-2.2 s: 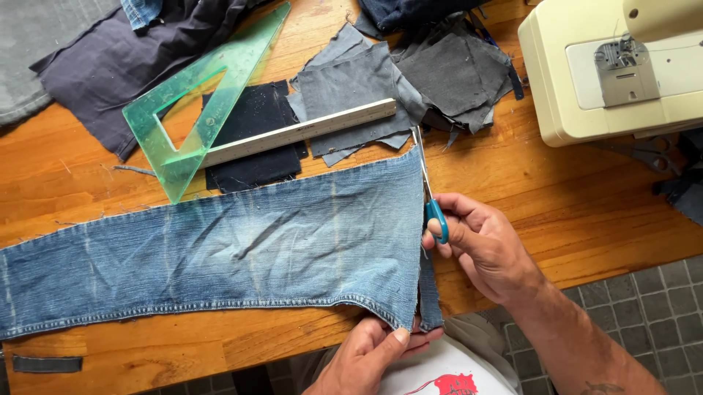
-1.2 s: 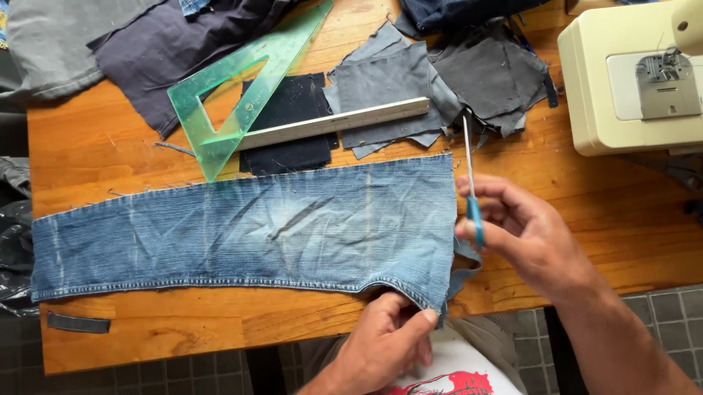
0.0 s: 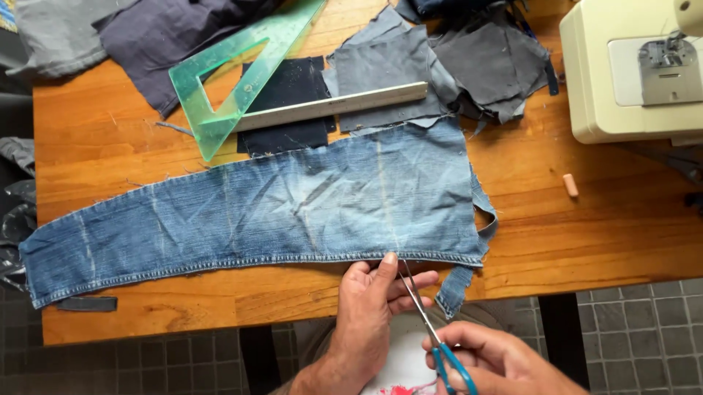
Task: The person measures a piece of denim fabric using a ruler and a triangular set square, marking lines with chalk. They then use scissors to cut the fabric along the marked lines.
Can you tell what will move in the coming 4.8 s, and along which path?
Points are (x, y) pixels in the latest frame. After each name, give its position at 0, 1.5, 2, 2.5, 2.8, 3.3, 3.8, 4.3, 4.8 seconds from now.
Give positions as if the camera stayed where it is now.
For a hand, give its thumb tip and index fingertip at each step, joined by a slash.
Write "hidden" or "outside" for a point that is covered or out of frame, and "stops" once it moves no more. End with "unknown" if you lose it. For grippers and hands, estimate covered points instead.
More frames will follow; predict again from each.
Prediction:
blue-handled scissors: (433, 332) (403, 297) (402, 291) (407, 286) (407, 270) (410, 246) (410, 218) (410, 198) (412, 180)
left hand: (392, 252)/(387, 272) (388, 254)/(381, 303) (388, 256)/(388, 319) (392, 265)/(366, 315) (393, 265)/(430, 290) (393, 269)/(409, 312) (394, 269)/(426, 280) (398, 269)/(430, 265) (396, 267)/(429, 272)
right hand: (453, 373)/(426, 346) (405, 331)/(390, 306) (404, 324)/(389, 303) (410, 319)/(395, 293) (413, 306)/(399, 280) (413, 283)/(400, 257) (412, 248)/(397, 232) (410, 226)/(398, 210) (413, 204)/(404, 192)

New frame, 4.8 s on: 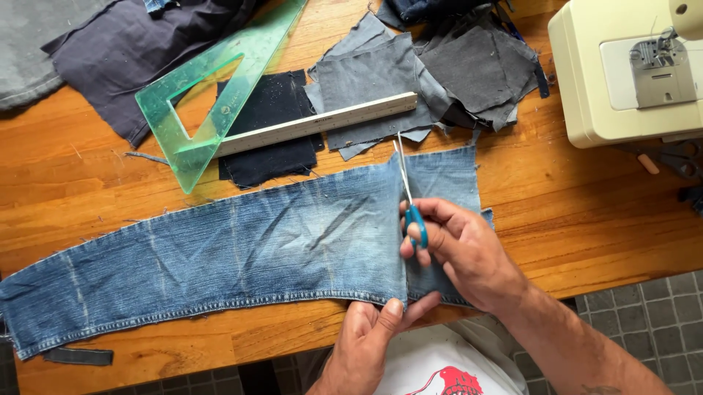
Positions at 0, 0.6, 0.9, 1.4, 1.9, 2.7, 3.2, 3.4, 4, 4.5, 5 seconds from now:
blue-handled scissors: (410, 201) (414, 168) (455, 151) (394, 229) (437, 334) (404, 335) (393, 324) (394, 324) (392, 314) (390, 303) (386, 276)
long blue denim strip: (258, 246) (224, 257) (219, 259) (220, 258) (264, 250) (272, 248) (264, 250) stops
faded denim piece with ragged edge: hidden (445, 259) (474, 220) (481, 231) stops
left hand: (403, 298)/(435, 294) (400, 296)/(434, 318) (379, 291)/(407, 303) (297, 294)/(303, 307) (370, 280)/(366, 296) (371, 279)/(366, 303) (365, 280)/(370, 305) (367, 281)/(371, 305) (368, 283)/(369, 311) (370, 285)/(369, 312) (372, 290)/(380, 313)
right hand: (414, 228)/(401, 212) (416, 195)/(404, 177) (456, 176)/(444, 156) (403, 274)/(384, 234) (452, 368)/(426, 345) (415, 376)/(392, 349) (400, 363)/(380, 328) (400, 367)/(382, 331) (402, 351)/(380, 325) (400, 344)/(381, 311) (392, 315)/(375, 291)

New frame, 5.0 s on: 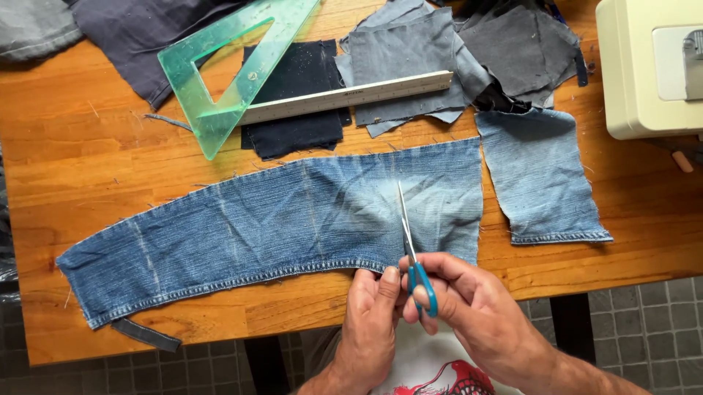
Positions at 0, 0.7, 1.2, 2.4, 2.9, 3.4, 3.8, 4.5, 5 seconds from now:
blue-handled scissors: (412, 255) (418, 218) (416, 192) (449, 184) (448, 210) (420, 319) (402, 305) (401, 303) (402, 298)
long blue denim strip: (283, 217) (281, 221) (258, 222) (255, 222) (295, 214) (308, 212) stops
left hand: (395, 268)/(401, 292) (399, 276)/(411, 282) (401, 274)/(416, 267) (320, 281)/(347, 270) (349, 257)/(344, 276) (380, 254)/(380, 265) (370, 250)/(368, 274) (372, 252)/(380, 280) (382, 258)/(379, 301)
right hand: (419, 293)/(398, 269) (422, 254)/(402, 233) (419, 226)/(403, 204) (441, 235)/(429, 187) (450, 269)/(427, 222) (432, 357)/(403, 331) (411, 344)/(383, 310) (404, 342)/(386, 302) (408, 339)/(387, 300)

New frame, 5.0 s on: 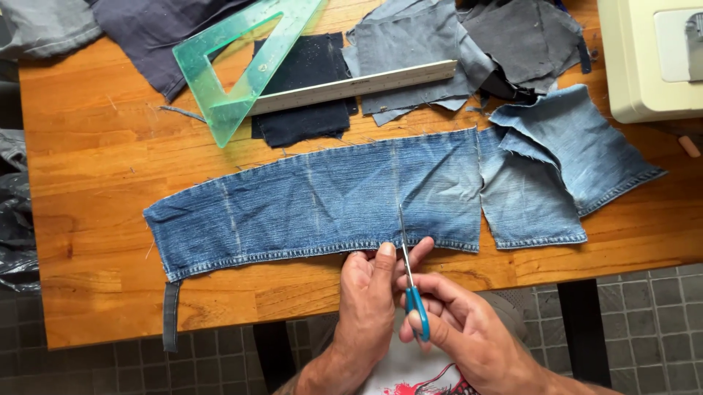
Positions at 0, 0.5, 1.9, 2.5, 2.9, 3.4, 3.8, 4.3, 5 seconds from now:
blue-handled scissors: (411, 281) (413, 266) (406, 207) (403, 171) (397, 160) (397, 146) (433, 126) (381, 196) (382, 304)
long blue denim strip: (319, 202) (322, 202) (304, 203) (288, 202) (278, 207) (276, 208) (281, 207) (278, 205) (307, 201)
blue denim rectangle: hidden hidden hidden hidden (430, 146) (430, 146) (443, 177) (469, 165) (469, 165)
left hand: (391, 242)/(389, 283) (396, 248)/(434, 271) (396, 250)/(424, 267) (396, 245)/(420, 236) (391, 242)/(414, 234) (389, 241)/(407, 239) (381, 241)/(383, 245) (286, 256)/(290, 246) (329, 241)/(340, 253)
right hand: (417, 318)/(396, 284) (417, 301)/(396, 273) (413, 245)/(396, 217) (404, 200)/(390, 181) (401, 189)/(387, 169) (397, 174)/(386, 156) (430, 153)/(421, 135) (390, 233)/(376, 194) (396, 340)/(372, 316)

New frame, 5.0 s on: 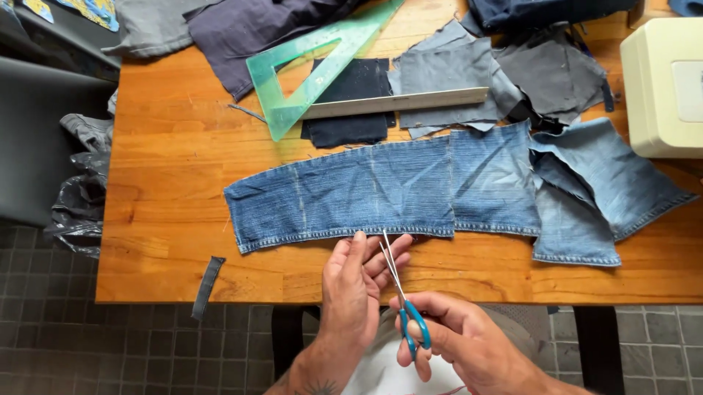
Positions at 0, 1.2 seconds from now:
blue-handled scissors: (401, 296) (395, 267)
left hand: (359, 232)/(367, 246) (371, 222)/(372, 240)
right hand: (412, 329)/(389, 308) (397, 297)/(379, 277)

